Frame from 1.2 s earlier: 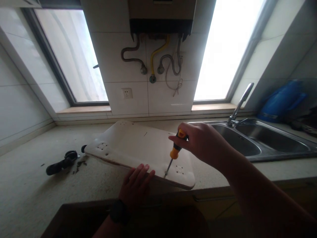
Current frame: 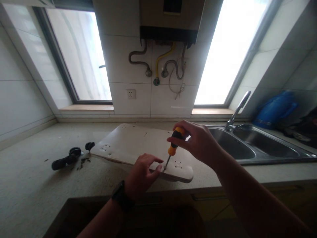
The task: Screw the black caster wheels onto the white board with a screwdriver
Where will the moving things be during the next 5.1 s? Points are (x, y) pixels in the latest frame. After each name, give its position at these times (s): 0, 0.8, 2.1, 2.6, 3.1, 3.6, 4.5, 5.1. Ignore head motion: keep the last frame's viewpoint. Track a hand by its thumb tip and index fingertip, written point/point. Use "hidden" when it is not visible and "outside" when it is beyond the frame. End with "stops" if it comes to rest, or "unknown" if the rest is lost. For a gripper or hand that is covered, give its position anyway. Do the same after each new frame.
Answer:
orange and black screwdriver: (173, 147) (171, 144) (168, 143) stops
left hand: (160, 166)/(163, 163) (171, 163)/(169, 163) (169, 162)/(169, 161) stops
right hand: (167, 141)/(174, 134) (167, 138)/(172, 129) (171, 133)/(166, 124) (173, 132)/(163, 121) (168, 131)/(168, 122) (171, 129)/(164, 119) (171, 129)/(165, 118) (166, 133)/(169, 123)

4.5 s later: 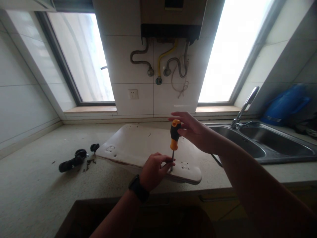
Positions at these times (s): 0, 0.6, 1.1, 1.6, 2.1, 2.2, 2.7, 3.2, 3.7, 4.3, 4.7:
right hand: (178, 130)/(171, 118) (173, 134)/(175, 124) (177, 131)/(172, 120) (175, 133)/(177, 124) (178, 130)/(170, 119) (177, 130)/(170, 119) (175, 131)/(175, 122) (176, 131)/(171, 122) (179, 131)/(172, 120) (176, 132)/(169, 119) (171, 135)/(171, 122)

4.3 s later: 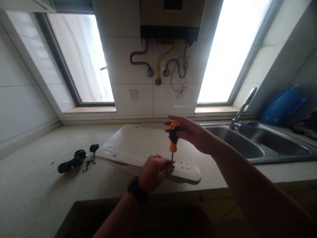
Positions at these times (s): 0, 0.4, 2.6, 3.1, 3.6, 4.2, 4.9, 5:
orange and black screwdriver: (173, 143) (173, 142) (206, 170) (208, 173) (210, 176) (208, 177) stops
white board: (148, 150) (148, 150) (150, 150) (154, 150) (158, 152) (159, 153) (160, 155) (160, 157)
left hand: (173, 166)/(177, 163) (172, 166)/(176, 164) (105, 154)/(97, 147) (111, 164)/(100, 153) (117, 180)/(107, 170) (118, 195)/(115, 178) (122, 199)/(119, 180) (125, 205)/(125, 186)
right hand: (176, 132)/(169, 119) (170, 135)/(171, 122) (210, 154)/(209, 157) (214, 153)/(212, 150) (211, 156)/(209, 158) (208, 159)/(207, 160) stops

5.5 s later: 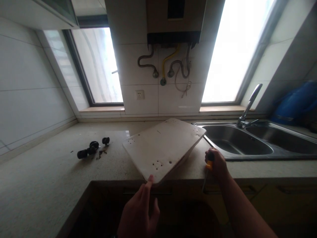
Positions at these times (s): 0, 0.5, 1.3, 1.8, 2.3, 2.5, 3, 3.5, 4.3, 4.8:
orange and black screwdriver: (209, 165) (211, 167) (215, 169) (197, 180) (189, 164) (185, 156) (183, 151) (183, 150) (195, 155) (194, 155)
white board: (163, 145) (164, 147) (164, 147) (161, 148) (155, 146) (151, 144) (150, 143) (151, 141) stops
left hand: (153, 198)/(155, 177) (138, 167)/(141, 157) (130, 143)/(132, 145) (127, 146)/(131, 149) (123, 153)/(126, 156) (121, 156)/(123, 158) (120, 156)/(122, 158) (120, 154)/(121, 157) (92, 151)/(91, 149) (85, 158)/(84, 149)

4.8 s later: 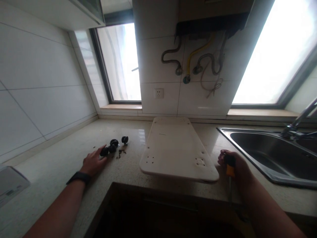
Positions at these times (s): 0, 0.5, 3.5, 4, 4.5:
black caster wheel: (104, 152) (99, 151) (202, 157) (200, 155) (203, 156)
left hand: (106, 156)/(105, 146) (104, 152)/(101, 145) (197, 163)/(210, 153) (200, 167)/(205, 151) (205, 167)/(208, 152)

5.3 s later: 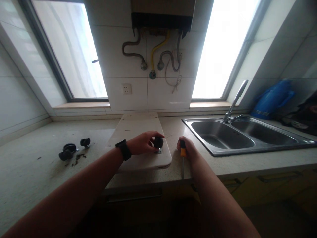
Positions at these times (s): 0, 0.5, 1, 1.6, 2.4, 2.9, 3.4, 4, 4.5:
orange and black screwdriver: hidden hidden hidden (183, 155) (176, 164) (176, 164) (176, 165) (176, 164) (177, 163)
left hand: (159, 152)/(164, 138) (160, 153)/(164, 139) (159, 152)/(164, 138) (148, 169)/(150, 151) (145, 170)/(155, 149) (147, 170)/(156, 149) (146, 170)/(157, 149) (145, 171)/(156, 149) (148, 168)/(154, 149)

